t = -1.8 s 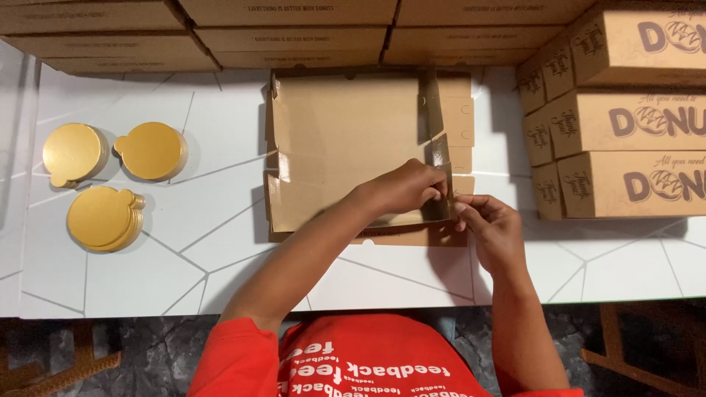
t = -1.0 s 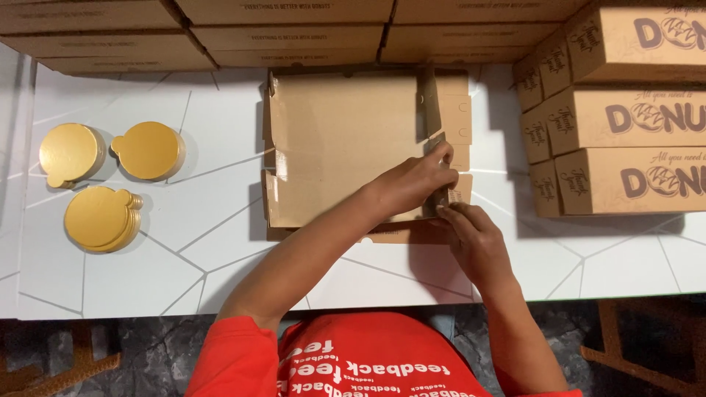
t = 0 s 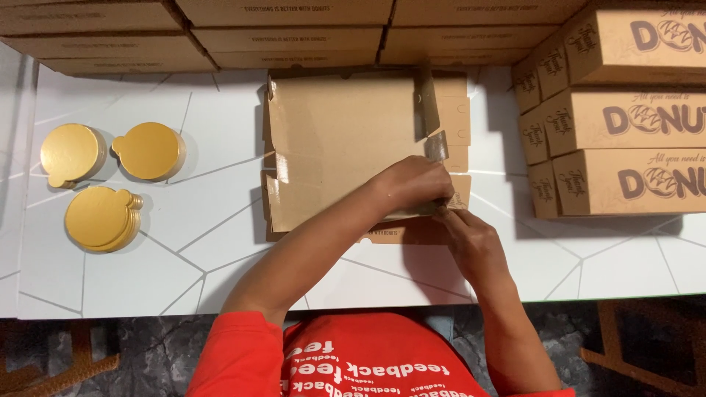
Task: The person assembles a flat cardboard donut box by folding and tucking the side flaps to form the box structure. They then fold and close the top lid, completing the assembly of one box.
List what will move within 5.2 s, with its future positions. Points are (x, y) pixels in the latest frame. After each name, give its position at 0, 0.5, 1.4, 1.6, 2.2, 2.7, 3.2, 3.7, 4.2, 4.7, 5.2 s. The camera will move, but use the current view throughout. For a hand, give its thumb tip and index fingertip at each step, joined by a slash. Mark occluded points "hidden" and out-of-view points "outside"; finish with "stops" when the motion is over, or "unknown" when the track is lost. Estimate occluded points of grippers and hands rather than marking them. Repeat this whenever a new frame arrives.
brown cardboard donut box: (353, 148) (355, 152) (362, 144) (364, 146) (364, 145) (367, 145) (364, 146) (364, 149) (365, 150) (365, 161) (371, 156)
left hand: (437, 198)/(433, 202) (304, 251)/(293, 198) (320, 223)/(296, 217) (322, 223)/(299, 215) (318, 223)/(299, 206) (311, 224)/(300, 218) (298, 227)/(293, 225) (317, 233)/(310, 208) (317, 223)/(316, 222) (328, 175)/(319, 166) (292, 104)/(299, 91)
right hand: (445, 226)/(437, 215) (438, 232)/(441, 214) (439, 215)/(441, 209) (435, 217)/(440, 207) (442, 217)/(440, 205) (446, 222)/(442, 209) (444, 220)/(444, 215) (414, 224)/(411, 200) (396, 220)/(390, 218) (426, 183)/(419, 174) (444, 100)/(426, 75)

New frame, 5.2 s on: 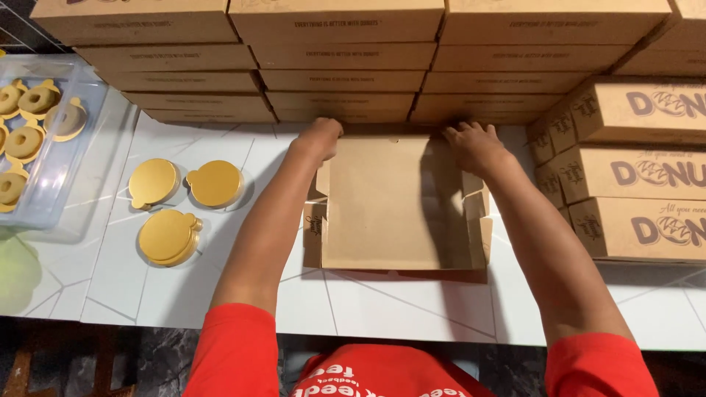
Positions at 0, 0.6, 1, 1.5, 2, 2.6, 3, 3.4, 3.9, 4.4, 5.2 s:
brown cardboard donut box: (397, 198) (397, 203) (400, 206) (399, 209) (399, 208) (399, 213) stops
left hand: (331, 150)/(337, 141) (329, 156)/(336, 156) (335, 177)/(358, 164) (363, 184)/(375, 171) (380, 189)/(380, 165) (381, 188)/(383, 166) (374, 188)/(378, 167) (379, 189)/(380, 168) (350, 185)/(345, 168) (381, 188)/(385, 166) (361, 188)/(364, 168)
right hand: (464, 152)/(448, 131) (465, 151)/(458, 143) (464, 165)/(451, 164) (444, 184)/(440, 183) (425, 191)/(416, 169) (427, 192)/(422, 168) (438, 188)/(427, 166) (425, 192)/(417, 168) (459, 185)/(451, 171) (415, 188)/(403, 166) (443, 186)/(439, 170)

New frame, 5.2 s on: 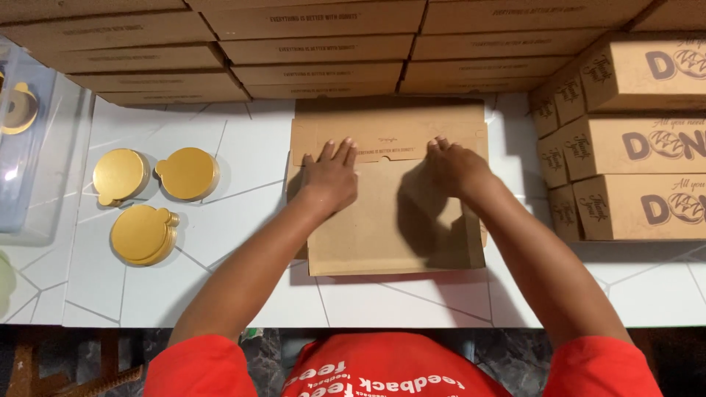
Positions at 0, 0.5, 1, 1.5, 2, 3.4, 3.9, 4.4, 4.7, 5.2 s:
brown cardboard donut box: (390, 198) (389, 199) (391, 198) (393, 199) (391, 198) (390, 197) (395, 203) (396, 204) (397, 205) (408, 214)
left hand: (350, 173)/(353, 149) (374, 170)/(378, 143) (350, 169)/(354, 145) (335, 173)/(343, 147) (371, 174)/(382, 146) (366, 172)/(377, 148) (304, 148)/(311, 139) (310, 150)/(301, 133) (318, 159)/(317, 147) (312, 173)/(326, 157)
right hand: (439, 165)/(434, 146) (392, 167)/(386, 143) (446, 166)/(441, 139) (453, 169)/(448, 142) (421, 172)/(410, 145) (414, 174)/(401, 146) (450, 142)/(442, 133) (393, 146)/(386, 136) (393, 149)/(386, 137) (364, 158)/(357, 150)

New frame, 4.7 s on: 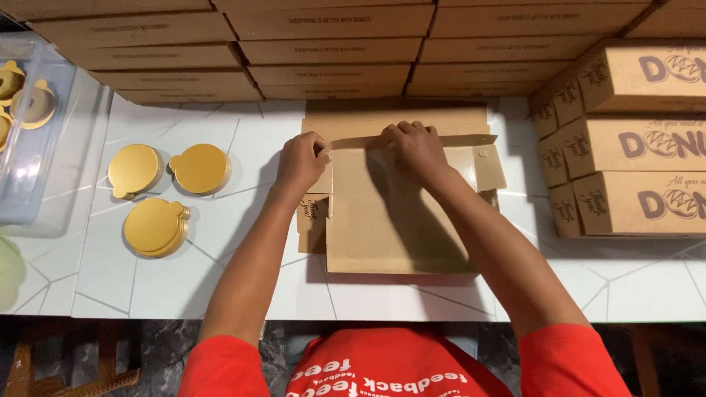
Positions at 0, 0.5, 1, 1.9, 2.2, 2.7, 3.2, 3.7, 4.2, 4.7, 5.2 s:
brown cardboard donut box: (402, 203) (412, 211) (409, 209) (409, 211) (410, 211) (410, 210) (411, 209) (410, 210) (411, 209) (411, 210) (406, 217)
left hand: (326, 158)/(325, 146) (320, 171)/(334, 156) (325, 165)/(308, 140) (324, 157)/(324, 154) (324, 157)/(324, 150) (320, 160)/(321, 149) (327, 161)/(322, 149) (332, 159)/(326, 152) (326, 159)/(326, 163) (337, 175)/(326, 178) (334, 169)/(328, 175)
right hand: (398, 149)/(392, 137) (371, 156)/(364, 148) (363, 153)/(356, 145) (335, 159)/(334, 160) (342, 162)/(336, 164) (340, 160)/(337, 162) (341, 159)/(337, 160) (341, 170)/(337, 160) (357, 179)/(344, 174) (359, 155)/(359, 153) (349, 164)/(347, 166)

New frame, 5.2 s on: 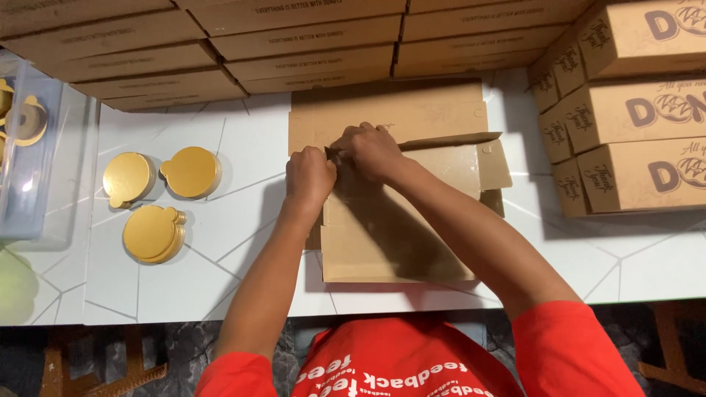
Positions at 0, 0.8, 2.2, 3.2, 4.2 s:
brown cardboard donut box: (404, 207) (403, 207) (402, 207) (373, 211) (358, 211)
left hand: (326, 163)/(322, 170) (324, 157)/(317, 159) (328, 157)/(325, 156) (341, 155)/(345, 151) (380, 148)/(388, 150)
right hand: (341, 157)/(339, 159) (350, 153)/(333, 152) (357, 142)/(358, 150) (425, 147)/(424, 141) (442, 141)/(435, 136)

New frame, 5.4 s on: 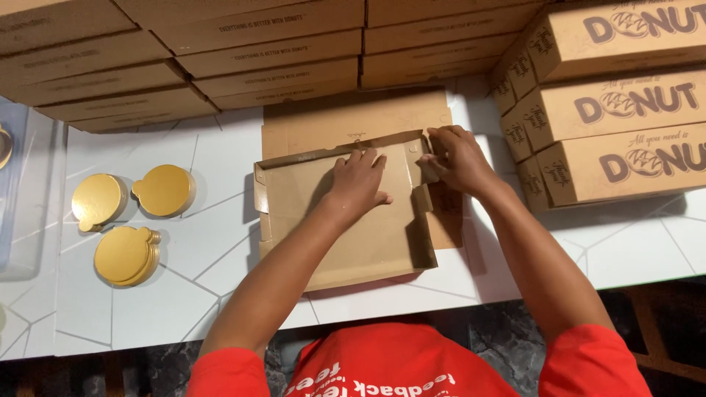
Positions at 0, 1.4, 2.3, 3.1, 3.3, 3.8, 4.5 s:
left hand: (389, 200)/(381, 158) (384, 188)/(386, 154) (384, 190)/(384, 162) (388, 191)/(380, 155) (400, 172)/(390, 146) (402, 149)/(407, 147) (400, 148)/(406, 146)
right hand: (425, 161)/(428, 131) (423, 154)/(424, 143) (409, 148)/(410, 141) (421, 150)/(423, 127) (436, 158)/(433, 145) (426, 148)/(422, 155) (420, 145)/(415, 152)

